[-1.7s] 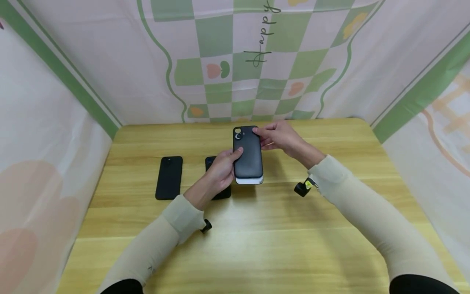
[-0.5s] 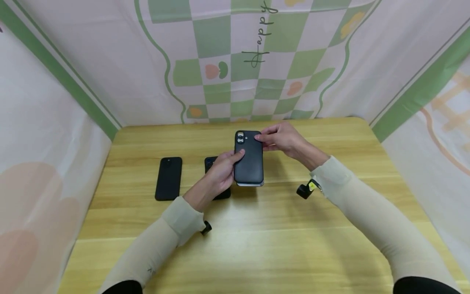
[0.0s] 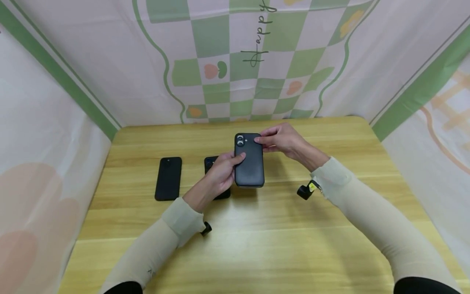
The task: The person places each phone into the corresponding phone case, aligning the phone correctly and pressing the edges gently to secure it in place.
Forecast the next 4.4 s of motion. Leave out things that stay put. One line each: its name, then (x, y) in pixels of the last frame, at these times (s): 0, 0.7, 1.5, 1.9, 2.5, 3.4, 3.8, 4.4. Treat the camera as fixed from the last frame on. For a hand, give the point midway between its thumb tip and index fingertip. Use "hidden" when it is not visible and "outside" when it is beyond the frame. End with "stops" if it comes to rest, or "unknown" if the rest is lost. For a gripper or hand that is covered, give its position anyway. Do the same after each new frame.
phone with black case: (249, 159) (248, 162) (254, 169) (255, 171) (249, 165) (247, 164) (245, 162) (239, 150)
left hand: (257, 152) (257, 154) (265, 161) (265, 162) (259, 159) (258, 157) (254, 156) (246, 144)
right hand: (265, 139) (261, 138) (254, 143) (253, 144) (262, 141) (264, 141) (262, 139) (261, 153)

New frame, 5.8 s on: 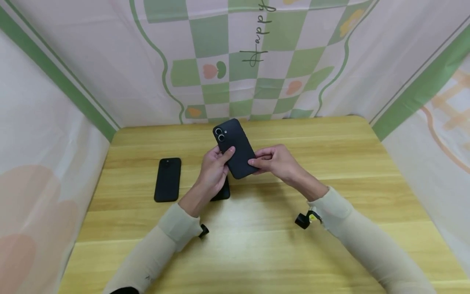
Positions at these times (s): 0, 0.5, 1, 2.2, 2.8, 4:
phone with black case: (236, 149) (239, 159) (246, 169) (244, 161) (242, 156) (240, 155)
left hand: (244, 144) (237, 148) (239, 154) (232, 148) stops
right hand: (259, 162) (265, 166) (272, 168) (271, 153) (269, 157) (267, 163)

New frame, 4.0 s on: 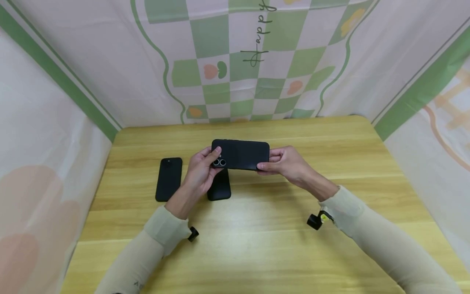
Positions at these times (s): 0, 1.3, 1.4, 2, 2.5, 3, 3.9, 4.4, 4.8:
phone with black case: (241, 155) (240, 154) (240, 154) (241, 154) (242, 152) (242, 147) (253, 166) (258, 166) (259, 171)
left hand: (231, 146) (230, 145) (230, 146) (230, 146) (232, 142) (246, 149) (258, 163) (262, 162) (265, 167)
right hand: (268, 163) (268, 166) (269, 167) (274, 168) (269, 165) (263, 164) (271, 163) (274, 166) (276, 171)

